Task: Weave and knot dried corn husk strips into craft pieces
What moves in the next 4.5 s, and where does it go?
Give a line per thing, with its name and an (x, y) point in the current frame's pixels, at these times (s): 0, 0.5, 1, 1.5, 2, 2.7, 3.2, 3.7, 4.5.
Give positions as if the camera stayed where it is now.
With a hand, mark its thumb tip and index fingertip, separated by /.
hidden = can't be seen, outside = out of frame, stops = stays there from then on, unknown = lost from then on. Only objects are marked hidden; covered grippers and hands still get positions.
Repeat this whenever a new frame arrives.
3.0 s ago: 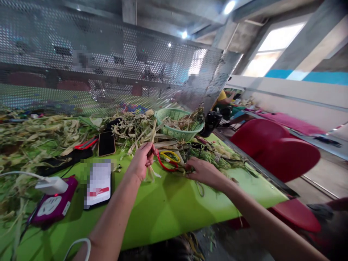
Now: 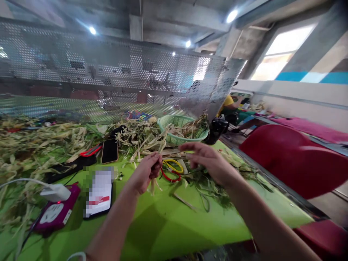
bundle of dried corn husk strips: (158, 161) (154, 157) (164, 158) (173, 162) (157, 161) (154, 165) (157, 161) stops
left hand: (162, 154)/(160, 162) (160, 152)/(160, 156) (164, 160)/(164, 168) (171, 165)/(171, 173) (154, 158)/(156, 165) (160, 154)/(160, 159) (156, 159)/(158, 165) (162, 155)/(165, 160) (161, 159)/(162, 161)
right hand: (186, 155)/(181, 148) (167, 152)/(168, 154) (178, 152)/(176, 154) (177, 155)/(175, 157) (165, 168)/(160, 168) (168, 160)/(163, 159) (166, 168)/(160, 169) (170, 160)/(165, 162) (161, 167)/(167, 175)

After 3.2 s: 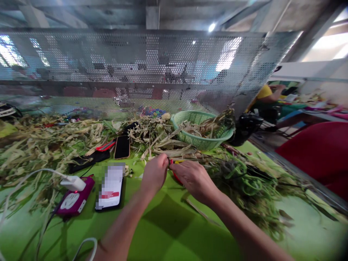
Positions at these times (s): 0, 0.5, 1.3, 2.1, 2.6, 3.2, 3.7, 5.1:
bundle of dried corn husk strips: (167, 162) (169, 159) (169, 161) (165, 156) (170, 160) (171, 170) (169, 179) (176, 191)
left hand: (167, 160)/(168, 166) (173, 157)/(176, 161) (172, 161)/(174, 162) (163, 155)/(167, 155) (169, 162)/(173, 158) (173, 164)/(175, 167) (176, 162)/(172, 166) (180, 172)/(176, 169)
right hand: (177, 171)/(170, 171) (182, 163)/(177, 164) (170, 170)/(178, 180) (185, 155)/(182, 155) (174, 160)/(176, 162) (179, 162)/(179, 161) (181, 169)/(179, 167) (179, 165)/(179, 166)

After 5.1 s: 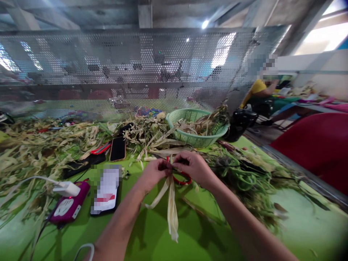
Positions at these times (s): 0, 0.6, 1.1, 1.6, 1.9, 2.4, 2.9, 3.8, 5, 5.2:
bundle of dried corn husk strips: (171, 190) (169, 188) (167, 186) (168, 186) (168, 186) (162, 186) (161, 186) (172, 183) (175, 185) (175, 185)
left hand: (174, 171)/(171, 169) (171, 163)/(167, 163) (170, 163)/(166, 163) (168, 168)/(166, 164) (168, 168)/(166, 163) (167, 167)/(170, 162) (166, 163)/(170, 162) (167, 163)/(168, 161) (168, 167)/(169, 165) (168, 168)/(170, 167)

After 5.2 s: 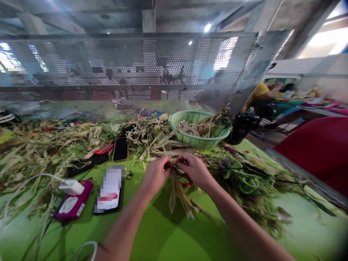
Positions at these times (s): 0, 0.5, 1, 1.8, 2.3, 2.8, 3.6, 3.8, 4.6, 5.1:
bundle of dried corn husk strips: (177, 186) (179, 185) (178, 184) (178, 182) (177, 184) (175, 182) (178, 183) (177, 181) (176, 179) (174, 182)
left hand: (171, 170)/(172, 168) (172, 166)/(170, 162) (171, 166)/(168, 162) (171, 164)/(172, 161) (174, 164)/(168, 160) (168, 163)/(168, 159) (172, 166)/(173, 165) (171, 164)/(172, 167) (168, 158)/(171, 159) (173, 163)/(170, 163)
right hand: (177, 163)/(176, 165) (175, 166)/(173, 167) (175, 165)/(173, 164) (176, 163)/(174, 164) (175, 163)/(174, 164) (176, 163)/(172, 161) (178, 157)/(182, 162) (181, 157)/(184, 160) stops

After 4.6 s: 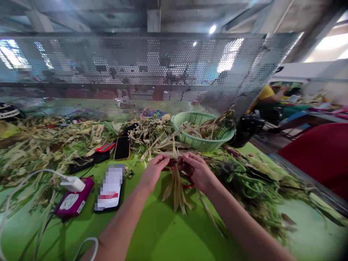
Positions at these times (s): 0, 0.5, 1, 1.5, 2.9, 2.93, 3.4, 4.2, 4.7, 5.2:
bundle of dried corn husk strips: (177, 180) (175, 183) (172, 182) (168, 181) (162, 179) (162, 179) (156, 173) (150, 169) stops
scissors with red and yellow handles: (186, 178) (186, 178) (186, 178) (181, 175) (177, 176) (177, 176) (180, 174) (177, 168) (179, 164) (179, 170)
left hand: (170, 159)/(173, 160) (175, 163)/(171, 164) (175, 163)/(172, 165) (173, 161)/(170, 163) (165, 158)/(164, 159) (165, 157)/(164, 158) (159, 152)/(158, 154) (147, 145)/(147, 146) stops
right hand: (183, 156)/(184, 159) (183, 157)/(184, 161) (181, 158)/(183, 160) (174, 164)/(173, 163) (174, 170)/(176, 172) (174, 172)/(176, 174) (182, 172)/(182, 167) (175, 174)/(171, 157) (176, 167)/(175, 152) (174, 175)/(173, 159)

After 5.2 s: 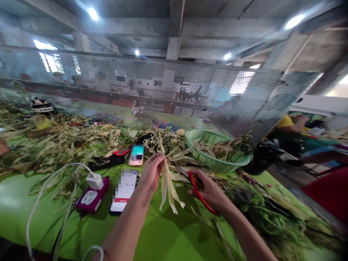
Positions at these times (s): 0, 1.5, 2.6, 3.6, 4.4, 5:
bundle of dried corn husk strips: (166, 178) (172, 180) (183, 192) (182, 197) (184, 224) (174, 193)
scissors with red and yellow handles: (197, 187) (204, 182) hidden (219, 191) stops
left hand: (165, 155)/(163, 157) (171, 160)/(169, 160) (189, 176)/(188, 176) (189, 177)/(186, 179) (201, 223)/(209, 225) (187, 177)/(185, 177)
right hand: (188, 191)/(187, 175) (195, 178)/(194, 169) (190, 169)/(195, 180) (192, 175)/(192, 179) (142, 153)/(141, 155) (148, 149)/(146, 152)

